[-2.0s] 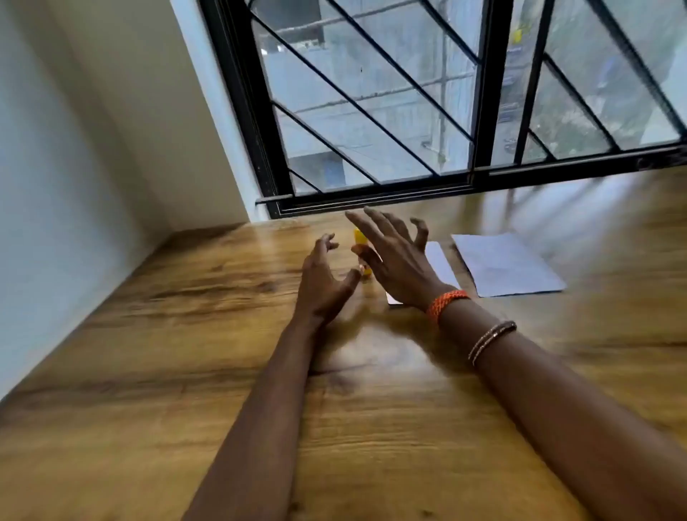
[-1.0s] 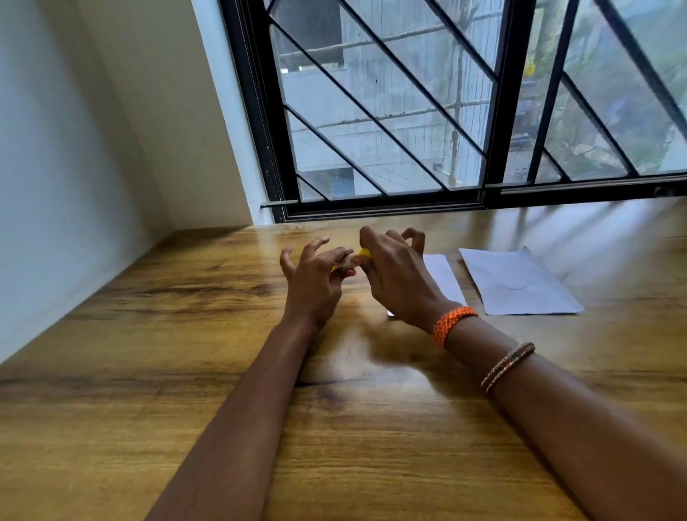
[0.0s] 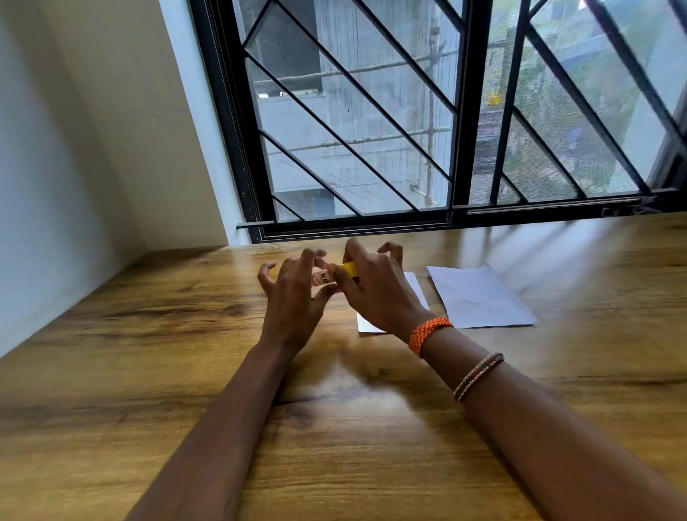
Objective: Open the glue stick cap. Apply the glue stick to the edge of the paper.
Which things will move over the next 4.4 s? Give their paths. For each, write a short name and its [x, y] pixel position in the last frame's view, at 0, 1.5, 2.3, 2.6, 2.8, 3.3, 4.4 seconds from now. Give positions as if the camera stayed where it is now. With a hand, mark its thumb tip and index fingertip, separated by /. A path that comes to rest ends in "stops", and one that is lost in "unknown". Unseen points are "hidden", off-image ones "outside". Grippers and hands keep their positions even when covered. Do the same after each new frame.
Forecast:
white glue stick with yellow base: [321, 277] [322, 273] [340, 285] [349, 286] [335, 282] [280, 269] [312, 259]
yellow glue stick cap: [348, 270] [335, 270] [466, 281] [418, 291] [385, 299] [297, 318] hidden
left hand: [336, 285]/[327, 256] [321, 275]/[332, 259] [345, 287]/[346, 278] [356, 290]/[358, 279] [341, 283]/[341, 274] [281, 265]/[282, 257] [310, 264]/[314, 248]
right hand: [331, 264]/[344, 263] [351, 277]/[330, 264] [409, 269]/[414, 258] [439, 281]/[443, 271] [436, 273]/[428, 255] [296, 320]/[284, 294] [322, 277]/[335, 274]

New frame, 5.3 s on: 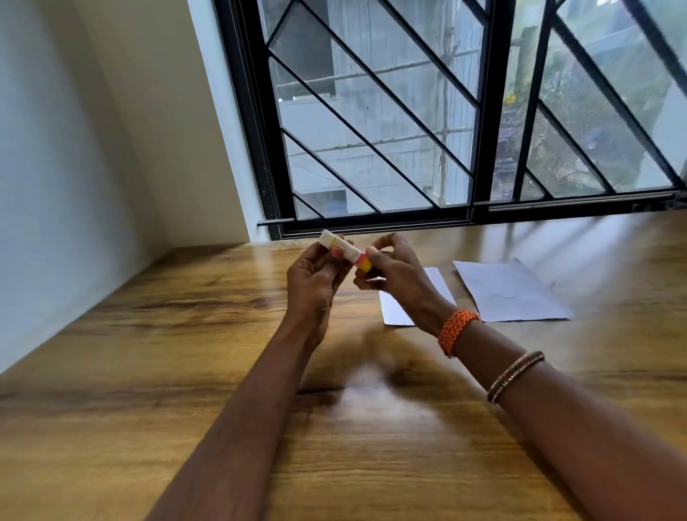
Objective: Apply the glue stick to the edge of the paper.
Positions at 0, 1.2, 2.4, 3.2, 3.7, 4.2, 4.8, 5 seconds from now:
white glue stick with yellow base: [347, 250] [347, 247] [344, 245] [343, 240] stops
left hand: [345, 250]/[350, 239] [343, 250]/[342, 239] [339, 246]/[343, 236] [339, 237]/[344, 234] [343, 240]/[348, 234] [341, 236]/[346, 232] stops
right hand: [368, 246]/[369, 251] [359, 267]/[365, 251] [355, 267]/[365, 254] [367, 260]/[370, 247] [368, 246]/[368, 242] [369, 246]/[373, 251] [366, 262]/[372, 247] [366, 256]/[373, 248]

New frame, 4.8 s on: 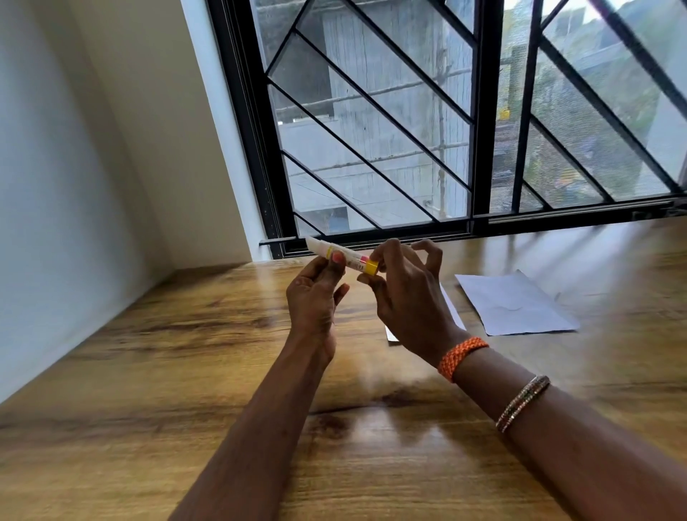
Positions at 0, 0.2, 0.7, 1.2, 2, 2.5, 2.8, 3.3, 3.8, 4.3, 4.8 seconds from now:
white glue stick with yellow base: [343, 255] [341, 254] [345, 259] [345, 261] [337, 255] [359, 262] [402, 240] [425, 258] [410, 266] [417, 282] [383, 294]
white paper sheet: [449, 308] [449, 308] [449, 308] [449, 308] [449, 308] [449, 308] [449, 308] [448, 356] [459, 356] [433, 345] [427, 338]
left hand: [341, 252]/[343, 251] [341, 251]/[346, 248] [350, 260]/[353, 254] [343, 251]/[348, 257] [335, 251]/[340, 254] [363, 260]/[356, 256] [389, 301]/[380, 282] [411, 308]/[397, 333] [415, 358]/[424, 339] [381, 358]/[381, 341] [374, 352]/[382, 330]
right hand: [367, 278]/[373, 263] [366, 272]/[374, 265] [374, 252]/[372, 276] [363, 283]/[362, 235] [356, 275]/[366, 263] [365, 254]/[350, 271] [414, 230]/[405, 241] [424, 244]/[427, 259] [401, 265]/[404, 261] [401, 291]/[404, 284] [368, 300]/[375, 294]

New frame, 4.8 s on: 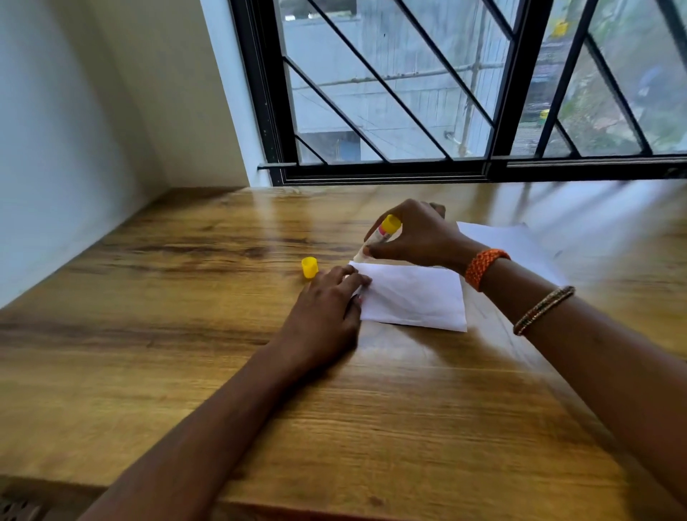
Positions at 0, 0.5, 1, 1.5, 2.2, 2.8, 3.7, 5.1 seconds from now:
white glue stick with yellow base: [377, 237] [372, 244] [379, 245] [408, 246] [465, 253] [478, 252] [486, 265] [456, 250]
white paper sheet: [406, 294] [403, 297] [403, 301] [406, 298] [417, 301] [448, 309] [420, 303] [444, 329]
left hand: [360, 295]/[371, 273] [359, 297]/[371, 278] [360, 295]/[371, 277] [359, 292]/[371, 276] [369, 296]/[360, 262] [389, 288]/[406, 277] [427, 294]/[440, 275] [407, 299]/[427, 289]
right hand: [360, 243]/[368, 236] [358, 251]/[366, 244] [362, 249]/[373, 244] [388, 250]/[398, 245] [446, 255]/[449, 255] [458, 253]/[467, 252] [462, 270]/[476, 272] [440, 256]/[442, 259]

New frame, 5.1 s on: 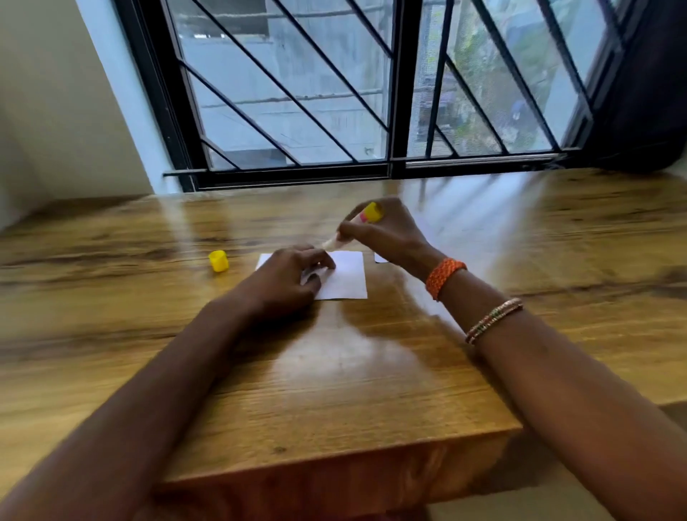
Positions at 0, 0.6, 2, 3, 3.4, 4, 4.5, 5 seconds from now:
white glue stick with yellow base: [352, 227] [360, 224] [350, 229] [346, 246] [347, 260] [351, 281] [349, 286] [348, 218]
white paper sheet: [324, 276] [302, 264] [304, 286] [304, 286] [303, 287] [302, 287] [303, 287] [308, 284]
left hand: [315, 277]/[334, 267] [310, 272]/[318, 249] [311, 274]/[322, 252] [311, 275]/[320, 252] [310, 275]/[319, 254] [310, 275]/[318, 252] [311, 273]/[320, 253] [297, 263]/[272, 264]
right hand: [338, 233]/[341, 236] [342, 221]/[349, 225] [334, 231]/[347, 237] [326, 241]/[347, 254] [317, 256]/[345, 268] [328, 282]/[351, 291] [324, 289]/[340, 303] [330, 215]/[340, 230]

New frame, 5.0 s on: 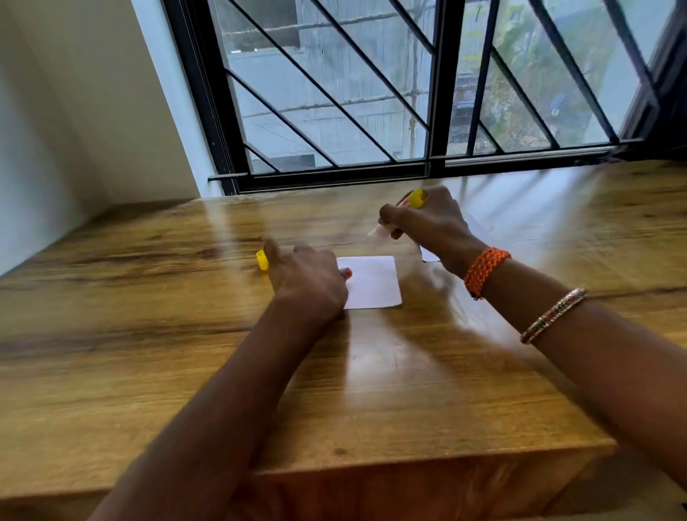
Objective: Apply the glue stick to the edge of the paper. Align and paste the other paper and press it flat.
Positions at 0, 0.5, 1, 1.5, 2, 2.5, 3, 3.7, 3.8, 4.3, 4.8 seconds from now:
white glue stick with yellow base: [397, 215] [402, 231] [396, 229] [401, 233] [424, 255] [437, 201] [348, 195] [283, 192] [278, 192] [264, 217] hidden
white paper sheet: [353, 283] [348, 275] [346, 277] [346, 276] [343, 277] [348, 290] [346, 317] stops
left hand: [343, 261]/[317, 263] [368, 270]/[372, 250] [368, 276]/[372, 256] [368, 275]/[372, 257] [368, 276]/[372, 257] [373, 284]/[375, 267] [313, 224]/[330, 227] [234, 241]/[251, 235] [236, 242]/[254, 237] [235, 237]/[253, 234] [267, 210]/[285, 197]
right hand: [379, 212]/[387, 228] [383, 231]/[396, 241] [378, 227]/[393, 235] [383, 231]/[400, 240] [406, 254]/[417, 266] [416, 210]/[419, 196] [343, 186]/[344, 199] [276, 178]/[265, 201] [263, 190]/[263, 202] [254, 227]/[260, 223] [316, 210]/[316, 196]

